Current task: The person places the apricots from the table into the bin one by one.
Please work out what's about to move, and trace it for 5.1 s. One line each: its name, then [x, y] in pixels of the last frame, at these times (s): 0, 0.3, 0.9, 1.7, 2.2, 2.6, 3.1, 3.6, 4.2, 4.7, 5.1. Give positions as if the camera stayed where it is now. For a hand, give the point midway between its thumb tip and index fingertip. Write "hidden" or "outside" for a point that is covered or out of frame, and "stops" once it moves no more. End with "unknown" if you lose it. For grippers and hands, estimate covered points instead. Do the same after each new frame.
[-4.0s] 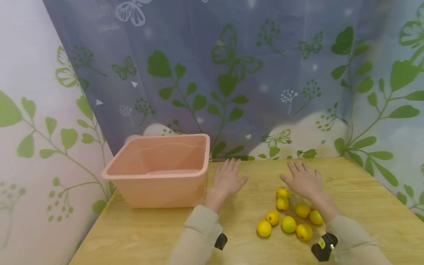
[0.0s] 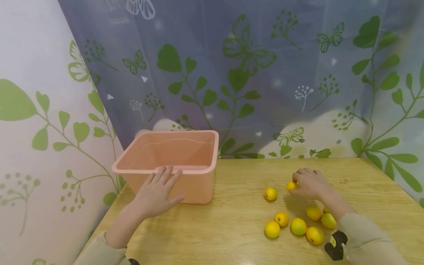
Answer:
small yellow apricot: [292, 187] [283, 178] [261, 162] [226, 154] [205, 151] [191, 156] [175, 161] [157, 166] stops
right hand: [287, 184] [279, 177] [258, 162] [226, 153] [206, 151] [200, 151] [215, 152] [241, 166] [263, 186] [273, 209] [275, 214]

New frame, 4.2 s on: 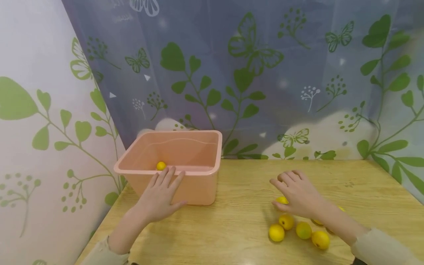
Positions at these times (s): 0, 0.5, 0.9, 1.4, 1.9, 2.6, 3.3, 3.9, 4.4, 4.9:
orange-yellow apricot with dark stem spot: [286, 222] [286, 222] [286, 222] [286, 223] [285, 213] [282, 206] [269, 180] [249, 165] [237, 158] [224, 153]
right hand: [267, 188] [278, 212] [279, 217] [280, 218] [281, 210] [279, 203] [264, 178] [246, 164] [235, 157] [222, 152]

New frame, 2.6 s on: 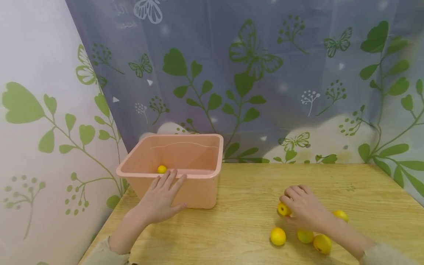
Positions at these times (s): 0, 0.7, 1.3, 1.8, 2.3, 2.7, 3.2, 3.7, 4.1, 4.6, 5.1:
orange-yellow apricot with dark stem spot: [284, 209] [270, 183] [250, 168] [237, 161] [225, 156] [217, 158] [202, 158] [197, 165] [193, 171] stops
right hand: [280, 206] [265, 181] [247, 167] [236, 160] [223, 155] [216, 157] [204, 157] [201, 157] [211, 158] [232, 172] [258, 192]

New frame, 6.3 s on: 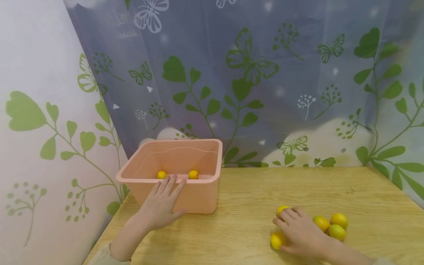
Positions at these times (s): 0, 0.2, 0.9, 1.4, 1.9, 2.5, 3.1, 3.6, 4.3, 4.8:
round yellow apricot: [278, 241] [277, 240] [277, 241] [275, 232] [274, 211] [266, 188] [257, 176] [243, 168] [227, 160] [215, 157]
right hand: [272, 230] [272, 233] [273, 237] [270, 228] [270, 209] [263, 187] [254, 176] [241, 169] [226, 162] [215, 158]

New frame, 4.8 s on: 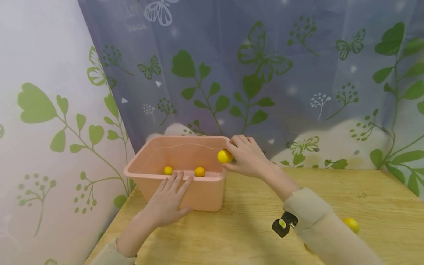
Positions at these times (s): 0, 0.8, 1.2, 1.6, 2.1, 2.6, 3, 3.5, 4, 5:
round yellow apricot: [225, 156] [209, 152] hidden hidden hidden hidden hidden hidden hidden hidden
right hand: [224, 157] [209, 152] [204, 152] [211, 154] [230, 162] [254, 172] [269, 179] [279, 190] [284, 201] [287, 211]

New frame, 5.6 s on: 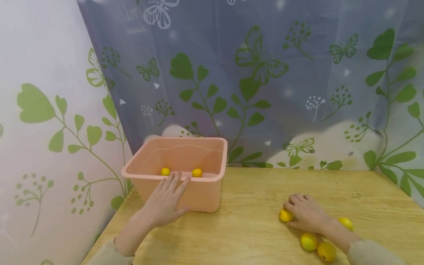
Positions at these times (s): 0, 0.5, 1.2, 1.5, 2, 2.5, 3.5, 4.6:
oval yellow apricot: [286, 215] [285, 206] [274, 191] [268, 184] [257, 174] [242, 166] [217, 155] [216, 175]
right hand: [281, 213] [281, 204] [271, 189] [265, 183] [254, 172] [241, 166] [216, 154] [213, 156]

